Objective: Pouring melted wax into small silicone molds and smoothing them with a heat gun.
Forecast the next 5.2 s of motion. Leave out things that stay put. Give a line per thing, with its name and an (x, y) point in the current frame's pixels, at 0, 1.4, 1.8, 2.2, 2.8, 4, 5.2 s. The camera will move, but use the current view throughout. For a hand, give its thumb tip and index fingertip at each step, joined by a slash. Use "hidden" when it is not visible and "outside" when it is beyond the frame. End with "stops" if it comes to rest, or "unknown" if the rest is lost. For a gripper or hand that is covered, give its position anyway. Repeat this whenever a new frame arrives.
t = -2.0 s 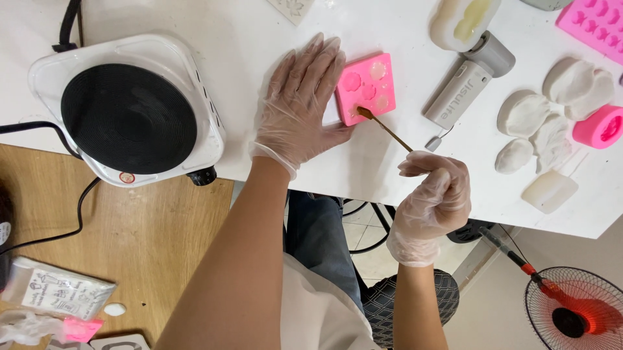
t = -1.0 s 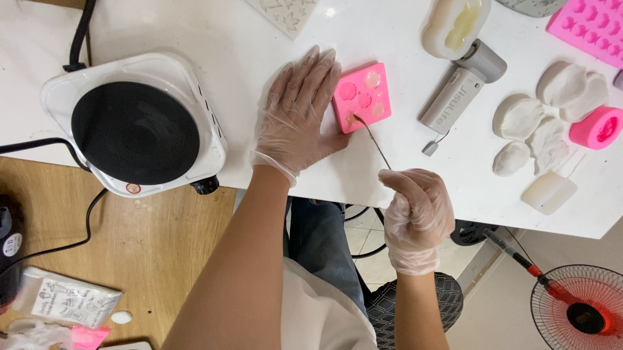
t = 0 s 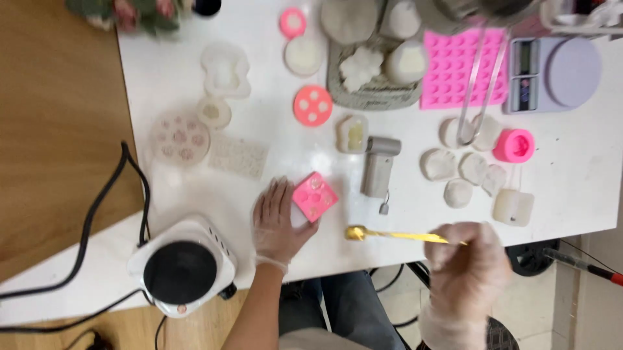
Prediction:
long gold spoon: (409, 236) (538, 6) (586, 113) (377, 194) (340, 180) (339, 174) (351, 174)
right hand: (482, 225)/(452, 245) outside outside (426, 177)/(413, 189) (373, 165)/(365, 175) (374, 149)/(366, 165) (395, 157)/(378, 168)

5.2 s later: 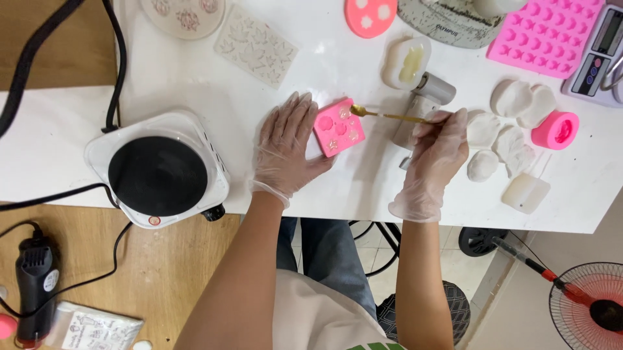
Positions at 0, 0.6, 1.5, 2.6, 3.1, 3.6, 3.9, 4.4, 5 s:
long gold spoon: (399, 118) outside outside (408, 133) (364, 123) (356, 125) (351, 126) stops
left hand: (336, 153)/(317, 102) (339, 156)/(323, 108) (338, 157)/(328, 113) (331, 147)/(315, 99) (332, 148)/(312, 97) (332, 142)/(310, 94) stops
right hand: (465, 110)/(436, 119) outside outside (474, 134)/(444, 138) (409, 137)/(386, 134) (386, 143)/(376, 137) (372, 146)/(365, 142) (363, 149)/(360, 141) (366, 145)/(360, 139)

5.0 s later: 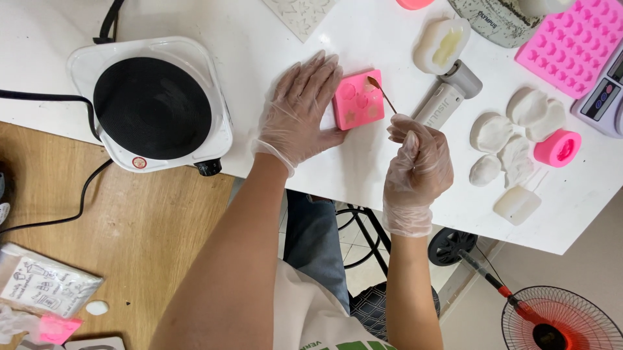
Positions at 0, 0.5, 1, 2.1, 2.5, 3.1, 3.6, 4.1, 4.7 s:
long gold spoon: (390, 104) (400, 107) (400, 106) (418, 112) (420, 111) (544, 151) outside outside outside
left hand: (351, 126)/(338, 65) (352, 126)/(339, 66) (352, 127)/(340, 66) (351, 128)/(341, 68) (347, 132)/(342, 70) (344, 133)/(348, 69) (358, 129)/(360, 73) (342, 136)/(347, 77) (344, 141)/(342, 75)
right hand: (406, 131)/(401, 122) (417, 132)/(412, 126) (419, 131)/(413, 125) (451, 142)/(432, 140) (484, 132)/(454, 130) outside/(613, 167) outside outside outside

